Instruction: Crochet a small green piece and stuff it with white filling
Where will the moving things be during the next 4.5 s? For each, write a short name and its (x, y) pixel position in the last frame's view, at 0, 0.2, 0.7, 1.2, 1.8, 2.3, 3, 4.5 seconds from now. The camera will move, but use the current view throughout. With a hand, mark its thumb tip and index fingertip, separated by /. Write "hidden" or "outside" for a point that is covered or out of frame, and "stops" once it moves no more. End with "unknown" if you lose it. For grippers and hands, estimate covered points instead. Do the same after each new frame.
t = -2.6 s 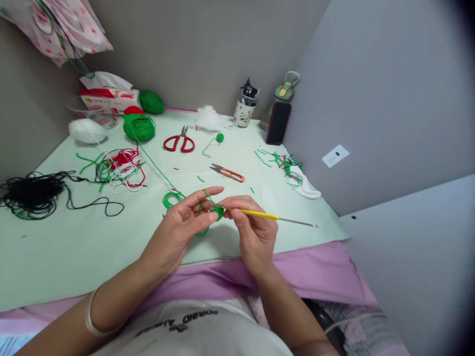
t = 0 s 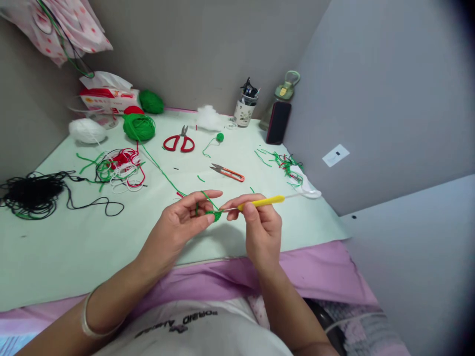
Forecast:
yellow-handled crochet hook: (263, 202) (259, 234) (268, 221) (271, 212) (264, 244) (232, 265) (237, 252) (284, 192)
small green crochet piece: (215, 215) (212, 214) (213, 213) (214, 215) (212, 213) (218, 215) (214, 209) (252, 207)
left hand: (218, 212)/(220, 193) (217, 213)/(220, 193) (216, 209)/(218, 191) (218, 214)/(219, 195) (213, 216)/(219, 200) (221, 220)/(219, 193) (220, 209)/(220, 190) (185, 218)/(200, 170)
right hand: (245, 202)/(231, 206) (231, 223)/(217, 215) (240, 215)/(226, 210) (244, 211)/(230, 210) (234, 229)/(218, 225) (220, 227)/(206, 223) (224, 221)/(210, 216) (270, 190)/(259, 195)

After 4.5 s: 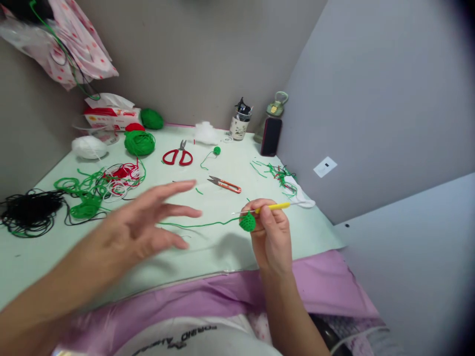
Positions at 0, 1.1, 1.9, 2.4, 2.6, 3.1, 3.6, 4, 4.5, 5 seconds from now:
yellow-handled crochet hook: (275, 207) (262, 216) (266, 225) (261, 245) (265, 218) (261, 217) (263, 249) (262, 223) (270, 224) (260, 215)
small green crochet piece: (247, 222) (218, 234) (212, 232) (213, 229) (213, 230) (212, 229) (210, 225) (210, 227) (207, 220) (212, 227)
left hand: (186, 235)/(199, 189) (222, 231)/(221, 208) (216, 229)/(218, 208) (216, 223)/(216, 203) (216, 222)/(217, 204) (215, 224)/(216, 206) (214, 227)/(213, 206) (212, 220)/(215, 202) (211, 216)/(215, 205) (213, 222)/(216, 207)
right hand: (263, 205)/(253, 210) (247, 216)/(235, 222) (243, 224)/(230, 225) (232, 234)/(219, 228) (247, 217)/(234, 220) (245, 217)/(232, 221) (230, 237)/(217, 230) (240, 221)/(226, 221) (242, 221)/(228, 219) (243, 214)/(230, 218)

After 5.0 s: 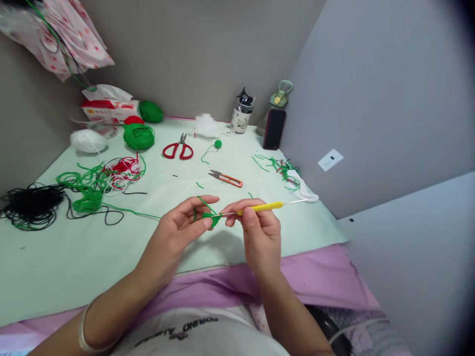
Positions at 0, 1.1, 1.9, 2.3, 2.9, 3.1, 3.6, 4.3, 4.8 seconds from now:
yellow-handled crochet hook: (263, 208) (271, 221) (253, 248) (265, 215) (259, 213) (261, 209) (246, 253) (261, 211) (240, 257)
loose tangle of green yarn: (88, 202) (104, 202) (105, 202) (114, 204) (117, 206) (118, 205) (118, 205) (123, 207) (126, 207)
right hand: (245, 207)/(232, 211) (241, 215)/(230, 211) (226, 230)/(213, 221) (242, 212)/(229, 214) (238, 211)/(226, 212) (241, 206)/(229, 210) (225, 233)/(211, 224) (242, 208)/(229, 209) (226, 231)/(212, 222)

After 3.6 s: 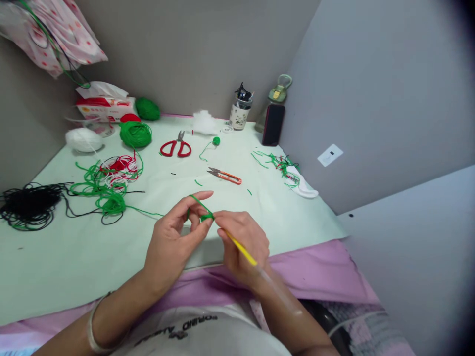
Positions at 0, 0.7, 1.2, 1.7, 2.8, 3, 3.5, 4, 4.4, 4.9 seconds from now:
yellow-handled crochet hook: (243, 251) (259, 208) (238, 255) (260, 220) (267, 218) (251, 250) (257, 216) (262, 211) (261, 204) (244, 256)
small green crochet piece: (208, 217) (215, 220) (211, 218) (216, 218) (212, 219) (213, 218) (217, 221) (212, 217) stops
loose tangle of green yarn: (111, 204) (116, 206) (119, 206) (119, 206) (124, 208) (127, 207) (134, 211) (138, 211) stops
right hand: (222, 231)/(208, 222) (240, 205)/(226, 207) (224, 229)/(209, 220) (229, 217)/(217, 212) (240, 215)/(225, 215) (225, 231)/(212, 222) (235, 212)/(223, 212) (239, 209)/(225, 210) (244, 203)/(230, 208) (223, 230)/(210, 223)

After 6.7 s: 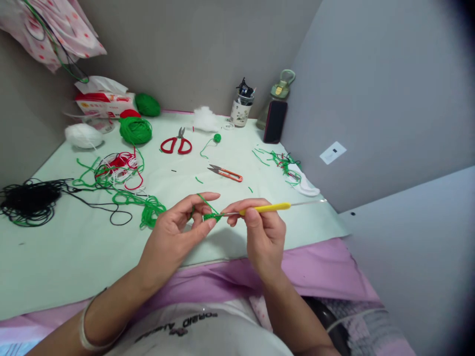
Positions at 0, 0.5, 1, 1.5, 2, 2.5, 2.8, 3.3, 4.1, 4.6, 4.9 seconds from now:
yellow-handled crochet hook: (269, 208) (268, 218) (264, 223) (240, 258) (261, 213) (260, 202) (250, 214) (248, 220) (234, 208) stops
small green crochet piece: (212, 218) (211, 216) (210, 214) (216, 215) (215, 215) (217, 219) (211, 219) (206, 223) (198, 209) stops
loose tangle of green yarn: (152, 212) (152, 212) (152, 212) (152, 212) (152, 212) (162, 214) stops
left hand: (216, 216)/(218, 197) (215, 215)/(217, 196) (215, 215)/(214, 191) (218, 211)/(219, 191) (223, 214)/(220, 189) (225, 218)/(224, 195) (216, 203)/(219, 198) (211, 200)/(216, 206) (204, 190)/(207, 199) (205, 183)/(210, 200) (206, 184)/(208, 199)
right hand: (247, 208)/(232, 211) (238, 217)/(223, 216) (235, 220)/(222, 216) (227, 225)/(211, 219) (235, 210)/(223, 211) (243, 201)/(232, 207) (225, 215)/(216, 201) (277, 117)/(286, 111) (273, 114)/(281, 112) (273, 109)/(282, 105) (272, 113)/(281, 110)

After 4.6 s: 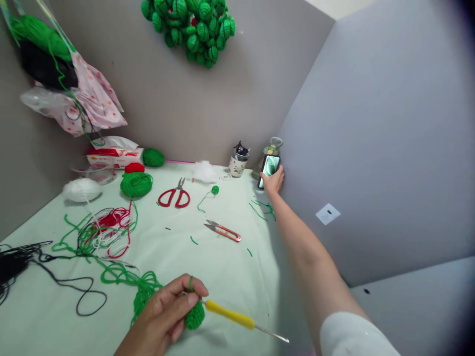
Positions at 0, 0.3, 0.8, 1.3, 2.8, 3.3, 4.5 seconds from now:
yellow-handled crochet hook: (236, 316) (233, 321) (233, 321) (234, 319) (222, 326) outside (228, 315)
small green crochet piece: (194, 314) (191, 318) (191, 318) (194, 316) (169, 332) (175, 355) (185, 309)
left hand: (200, 284)/(204, 296) (201, 287)/(202, 298) (201, 290)/(201, 301) (202, 287)/(202, 298) (181, 298)/(186, 304) (188, 317)/(192, 323) (197, 280)/(194, 289)
right hand: (267, 170)/(275, 167) (267, 174)/(274, 171) (261, 178)/(267, 175) (268, 178)/(274, 168) (223, 244)/(221, 243) (224, 262)/(220, 246) (259, 187)/(264, 182)

